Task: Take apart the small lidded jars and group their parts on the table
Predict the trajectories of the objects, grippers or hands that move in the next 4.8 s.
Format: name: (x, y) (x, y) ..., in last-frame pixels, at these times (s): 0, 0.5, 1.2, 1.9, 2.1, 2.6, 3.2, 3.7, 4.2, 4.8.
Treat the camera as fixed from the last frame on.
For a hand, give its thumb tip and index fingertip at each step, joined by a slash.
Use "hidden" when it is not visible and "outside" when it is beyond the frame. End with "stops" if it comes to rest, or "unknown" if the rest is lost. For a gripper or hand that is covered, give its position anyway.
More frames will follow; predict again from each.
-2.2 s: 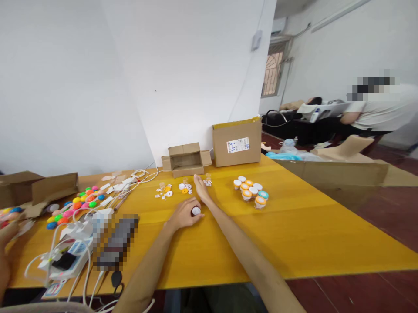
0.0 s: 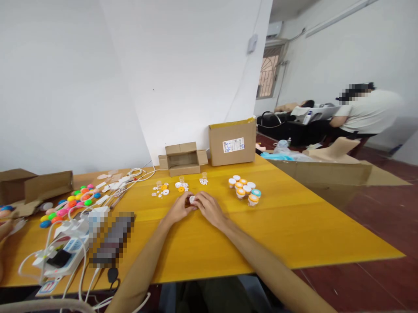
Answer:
white round jar lid: (193, 199) (201, 195) (198, 187) (197, 179) stops
left hand: (196, 208)/(196, 200) (195, 208)/(196, 200) (195, 208)/(196, 206) (195, 207)/(197, 207) (195, 207)/(196, 204) (196, 207)/(196, 204) (195, 208)/(196, 207) (196, 208)/(197, 208) stops
right hand: (193, 201)/(191, 204) (202, 198)/(199, 200) (197, 198)/(193, 191) (194, 189)/(193, 182) (197, 192)/(193, 187) (196, 205)/(195, 208) stops

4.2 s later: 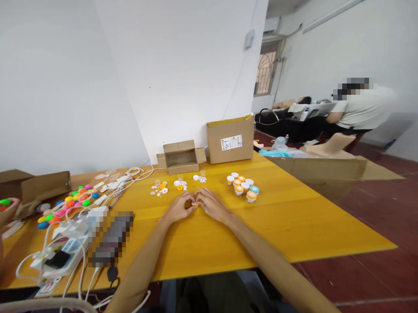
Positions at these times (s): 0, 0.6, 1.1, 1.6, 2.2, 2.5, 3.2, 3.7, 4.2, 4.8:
left hand: (195, 206)/(195, 207) (196, 205)/(195, 208) (195, 206)/(194, 208) (195, 206)/(195, 209) (196, 207)/(195, 208) (198, 206)/(195, 208) (197, 205)/(197, 207) (197, 204)/(196, 207) (194, 196)/(193, 200) (195, 194)/(195, 197)
right hand: (197, 201)/(195, 206) (197, 202)/(195, 206) (197, 209)/(194, 204) (195, 210)/(194, 204) (195, 209)/(195, 204) (195, 209)/(195, 203) (194, 209)/(194, 202) (194, 209)/(194, 202) (195, 200)/(195, 199) (193, 196)/(192, 200)

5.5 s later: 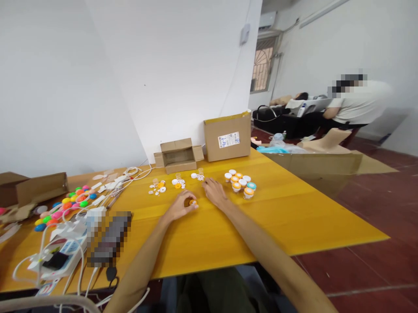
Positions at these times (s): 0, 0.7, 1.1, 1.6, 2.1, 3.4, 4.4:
right hand: (207, 188)/(200, 189) (206, 191)/(201, 191) (204, 189)/(198, 187) (197, 196)/(195, 199) (196, 200)/(193, 201) stops

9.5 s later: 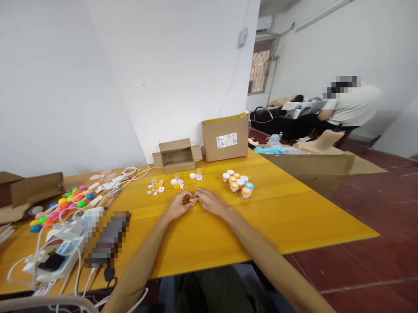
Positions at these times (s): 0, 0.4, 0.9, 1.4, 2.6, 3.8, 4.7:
right hand: (196, 199)/(193, 201) (199, 192)/(196, 194) (205, 192)/(199, 193) (194, 201)/(192, 202) (196, 202)/(192, 204) (196, 202)/(193, 204) (191, 201)/(192, 198)

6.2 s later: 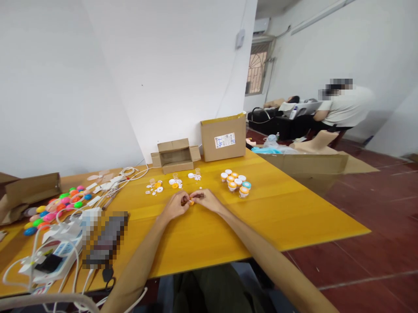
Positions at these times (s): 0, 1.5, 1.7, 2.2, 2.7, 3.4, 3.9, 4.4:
small clear jar: (191, 202) (190, 202) (189, 202) (184, 196) (184, 200) (186, 198) hidden hidden
small white button: hidden hidden hidden (189, 202) (190, 203) (197, 194) stops
left hand: (187, 203)/(188, 204) (191, 197)/(190, 197) (193, 206)/(191, 197) (188, 197)/(188, 196) (184, 203)/(188, 201) (187, 200)/(188, 201) (191, 201)/(193, 199) (194, 204)/(198, 198)
right hand: (190, 201)/(187, 200) (192, 195)/(191, 197) (198, 194)/(195, 195) (197, 194)/(193, 196) (190, 203)/(188, 206) (208, 188)/(205, 189) (203, 190)/(199, 190) (198, 193)/(195, 188)

